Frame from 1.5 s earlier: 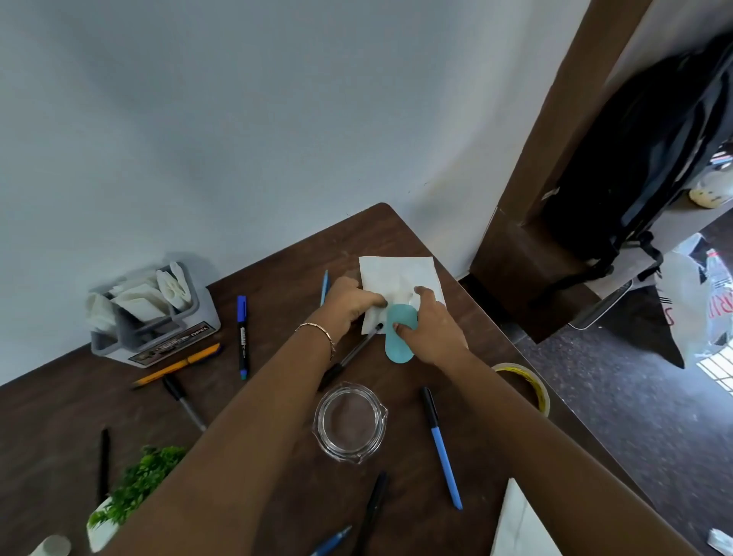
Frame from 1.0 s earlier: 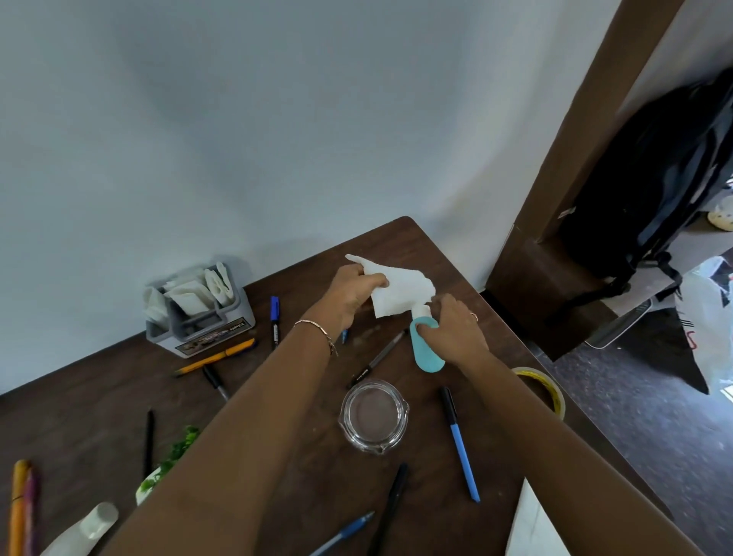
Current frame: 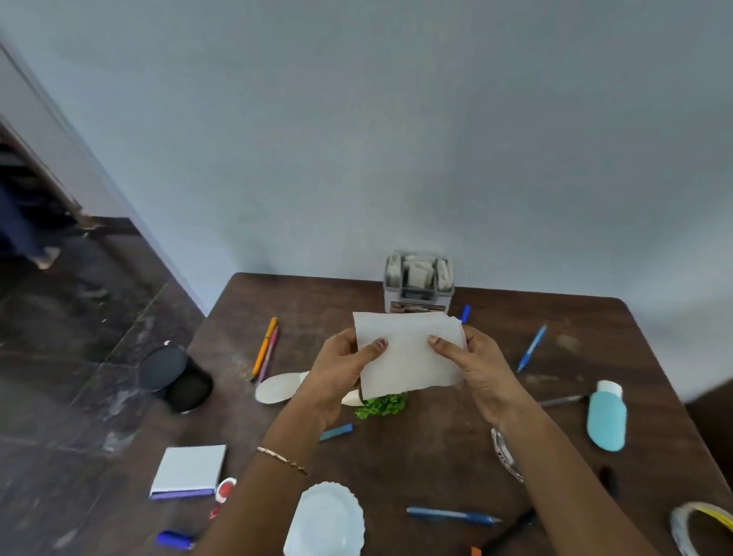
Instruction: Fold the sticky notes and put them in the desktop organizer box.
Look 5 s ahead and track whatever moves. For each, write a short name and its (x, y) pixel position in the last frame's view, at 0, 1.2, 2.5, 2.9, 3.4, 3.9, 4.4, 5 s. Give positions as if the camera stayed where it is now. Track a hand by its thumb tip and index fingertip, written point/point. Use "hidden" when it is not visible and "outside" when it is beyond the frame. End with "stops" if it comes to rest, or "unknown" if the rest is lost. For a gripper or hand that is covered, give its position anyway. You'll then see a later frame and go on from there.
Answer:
white paper napkin: (409, 352) (338, 346) (378, 342) (395, 273) (415, 259) (423, 260) (419, 256) (425, 265)
left hand: (385, 340)/(385, 332) (300, 324)/(310, 336) (359, 337)/(357, 322) (376, 255)/(380, 248) (405, 233)/(413, 230) (420, 237)/(429, 238) (420, 248)/(424, 232) (414, 251)/(418, 253)
right hand: (430, 339)/(429, 330) (371, 335)/(374, 322) (403, 345)/(409, 333) (441, 323)/(440, 308) (428, 312)/(420, 305) (417, 314)/(416, 292) (418, 306)/(422, 281) (415, 307)/(410, 283)

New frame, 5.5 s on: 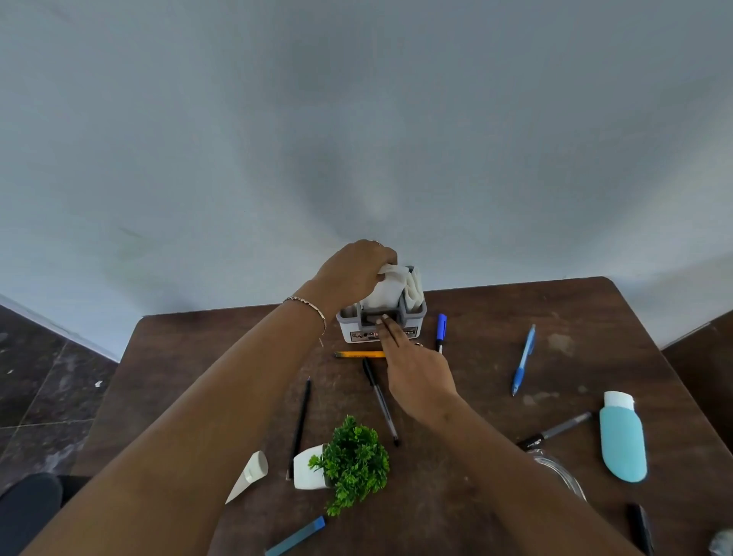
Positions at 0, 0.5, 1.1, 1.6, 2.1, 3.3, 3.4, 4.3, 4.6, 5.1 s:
left hand: (378, 274)/(386, 269) (371, 282)/(380, 268) (361, 296)/(375, 253) (388, 284)/(382, 252) (385, 278)/(378, 258) (378, 393)/(365, 369) (388, 451)/(378, 427) outside outside outside
right hand: (397, 359)/(381, 315) (397, 363)/(381, 316) (395, 373)/(380, 320) (391, 374)/(381, 320) (386, 375)/(379, 320) (431, 454)/(423, 407) (441, 490)/(435, 446) outside outside outside

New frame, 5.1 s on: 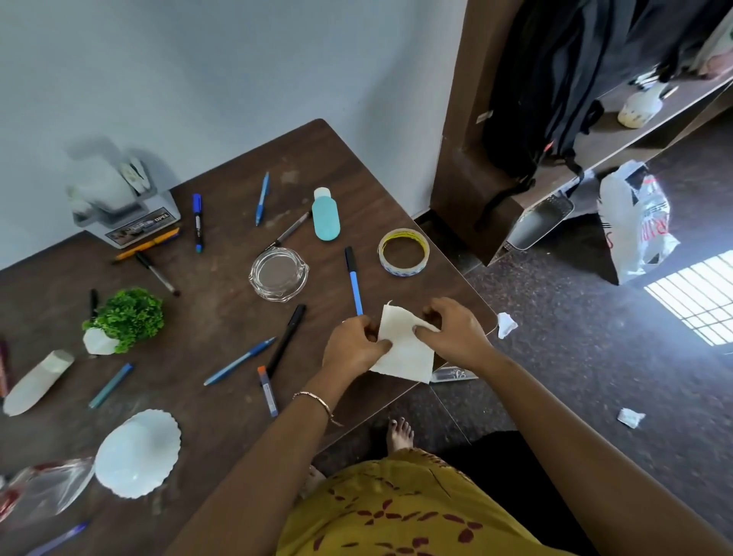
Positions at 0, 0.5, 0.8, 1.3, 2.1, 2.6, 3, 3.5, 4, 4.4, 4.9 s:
white paper napkin: (405, 344) (339, 286) (277, 284) (172, 293) (124, 269) (89, 199) (99, 187) (104, 199) (109, 203) (118, 205) (119, 206)
left hand: (390, 340)/(378, 333) (316, 288)/(323, 284) (263, 292)/(272, 286) (119, 281)/(190, 273) (104, 269)/(124, 250) (80, 203)/(84, 198) (83, 194)/(83, 187) (80, 193)/(80, 185) (81, 191)/(80, 185) (97, 198)/(100, 192) (85, 256)/(74, 246)
right hand: (416, 325)/(427, 324) (357, 272)/(360, 260) (286, 264)/(291, 249) (205, 302)/(174, 286) (122, 273)/(130, 265) (94, 199)/(86, 196) (108, 181)/(107, 171) (114, 184)/(111, 185) (125, 192)/(119, 191) (122, 195)/(115, 189) (120, 242)/(114, 231)

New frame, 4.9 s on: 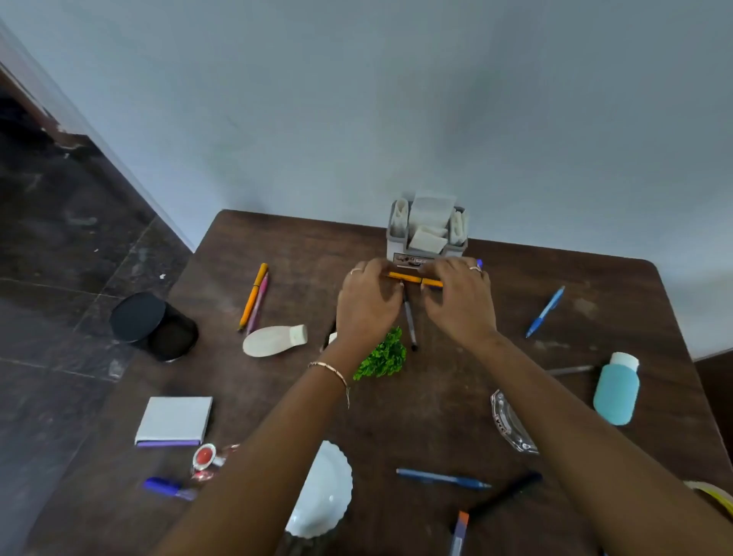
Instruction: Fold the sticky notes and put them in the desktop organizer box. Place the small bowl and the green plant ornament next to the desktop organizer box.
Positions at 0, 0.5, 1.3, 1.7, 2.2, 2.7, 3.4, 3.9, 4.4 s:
small white scalloped bowl: (322, 490) (322, 490) (322, 490) (322, 490) (322, 490) (328, 466) (334, 470) (359, 470) (413, 387)
left hand: (397, 285)/(391, 268) (345, 364)/(354, 352) (398, 280)/(387, 251) (408, 273)/(389, 233) (386, 338)/(372, 303) (351, 505)/(317, 445) (346, 496)/(304, 446) (339, 455)/(361, 445) (393, 376)/(419, 374)
right hand: (426, 289)/(427, 274) (413, 371)/(408, 355) (454, 297)/(466, 265) (449, 280)/(470, 242) (447, 340)/(452, 310) (359, 480)/(351, 439) (377, 492)/(338, 450) (360, 460)/(348, 429) (453, 378)/(456, 394)

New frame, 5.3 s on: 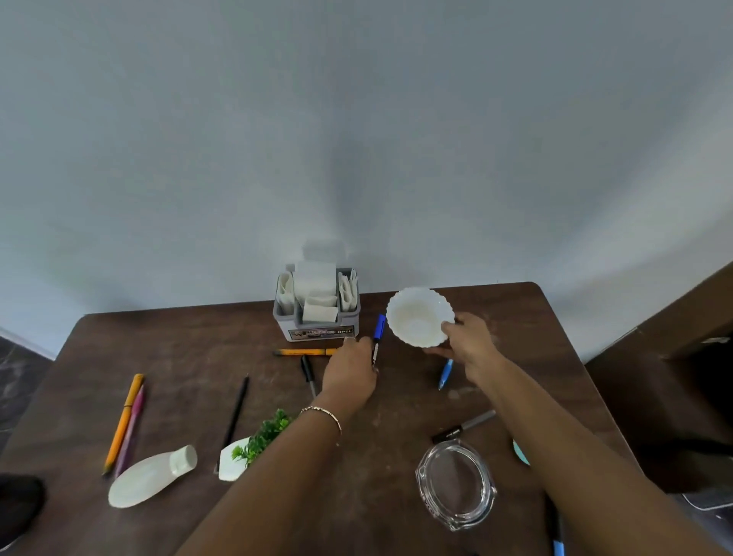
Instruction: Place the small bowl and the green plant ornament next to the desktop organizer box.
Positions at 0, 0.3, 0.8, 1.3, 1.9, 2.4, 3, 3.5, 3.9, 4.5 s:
small white scalloped bowl: (419, 316) (408, 304) (398, 303) (396, 311) stops
small green plant in white pot: (254, 447) (254, 447) (254, 447) (254, 447) (271, 457) (277, 450) (286, 402) (376, 315) (389, 282) (396, 292)
black marker with blue cap: (377, 340) (385, 361) (385, 367) (374, 377) stops
left hand: (375, 368)/(370, 348) (364, 379)/(367, 360) (364, 368)/(364, 364) (344, 367)/(350, 366) (224, 484)/(236, 424) (259, 474)/(252, 436) (285, 452)/(285, 403) (379, 345)/(368, 313) (381, 295)/(388, 286) (390, 302)/(383, 289)
right hand: (441, 330)/(443, 318) (428, 315)/(430, 305) (417, 315)/(419, 305) (431, 318)/(443, 315) (323, 455)/(316, 435) (304, 484)/(297, 438) (319, 460)/(323, 404) (381, 336)/(383, 317) (402, 276)/(401, 284) (411, 282)/(409, 293)

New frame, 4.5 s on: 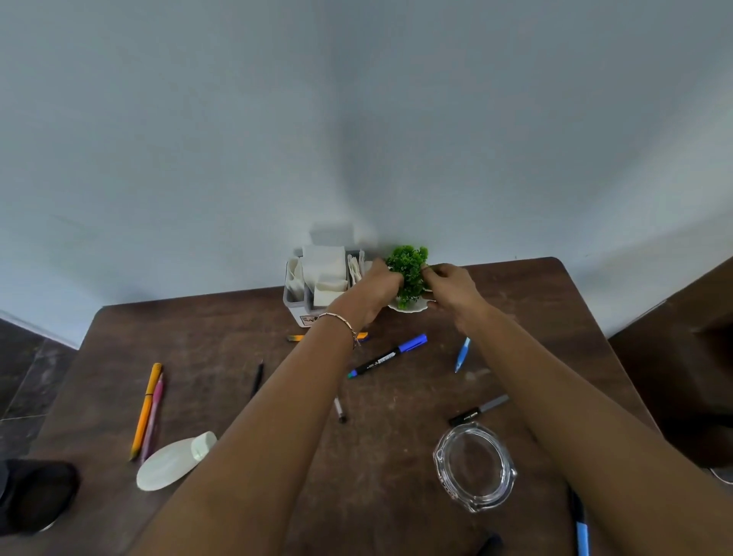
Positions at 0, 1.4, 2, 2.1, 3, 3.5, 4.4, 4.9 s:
clear glass dish: (474, 467) (470, 471) (470, 469) (474, 470) (476, 351) (482, 283) (463, 285) (468, 290)
light blue ballpoint pen: (463, 353) (463, 353) (463, 353) (463, 353) (463, 353) (475, 333) (484, 352) (479, 371)
left hand: (402, 285)/(395, 272) (434, 497)/(430, 456) (418, 463)/(433, 434) (429, 457)/(445, 437) (442, 344)/(451, 344) (463, 359)/(455, 342) (454, 364)/(455, 354) (433, 400)/(432, 400)
right hand: (423, 263)/(421, 275) (452, 515)/(490, 430) (468, 483)/(473, 438) (488, 457)/(463, 452) (505, 359)/(500, 359) (507, 286)/(516, 280) (486, 286)/(491, 284) (474, 328)/(484, 337)

